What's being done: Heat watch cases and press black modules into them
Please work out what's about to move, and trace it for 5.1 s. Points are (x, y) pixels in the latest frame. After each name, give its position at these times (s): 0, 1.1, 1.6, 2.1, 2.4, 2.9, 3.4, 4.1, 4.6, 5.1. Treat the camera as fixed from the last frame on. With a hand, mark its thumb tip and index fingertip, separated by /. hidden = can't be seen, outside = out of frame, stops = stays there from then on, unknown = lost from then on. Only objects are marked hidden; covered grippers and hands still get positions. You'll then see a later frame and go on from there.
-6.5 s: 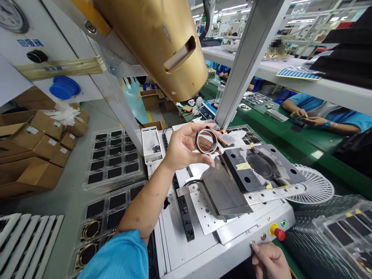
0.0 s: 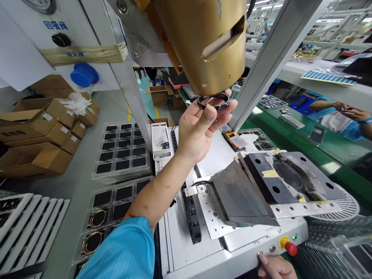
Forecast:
round metal watch case: (213, 101) (211, 116) (205, 120) (204, 126) (201, 138) (196, 210) (208, 263) outside outside (224, 267)
left hand: (208, 97)/(216, 90) (202, 110)/(206, 105) (200, 111)/(206, 112) (203, 115)/(203, 115) (200, 117)/(204, 127) (195, 184)/(202, 179) (207, 263)/(214, 209) outside/(227, 239) outside/(214, 228) outside/(215, 226)

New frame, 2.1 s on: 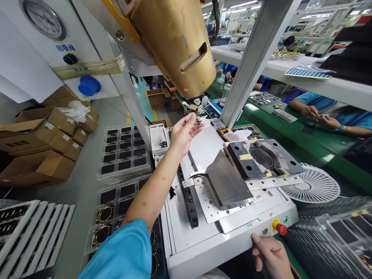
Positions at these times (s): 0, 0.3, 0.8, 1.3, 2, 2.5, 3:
round metal watch case: (196, 124) (195, 135) (190, 194) (199, 232) (218, 241) (212, 243) (210, 231)
left hand: (194, 115)/(195, 114) (192, 116)/(197, 125) (186, 170)/(195, 169) (195, 225)/(205, 193) (206, 258)/(213, 211) (201, 268)/(205, 207) (209, 258)/(204, 204)
right hand: (253, 235)/(255, 259) (252, 234)/(254, 257) (229, 267)/(226, 260) (194, 249)/(199, 227) (206, 270)/(234, 243) (210, 275)/(235, 257) (215, 250)/(225, 234)

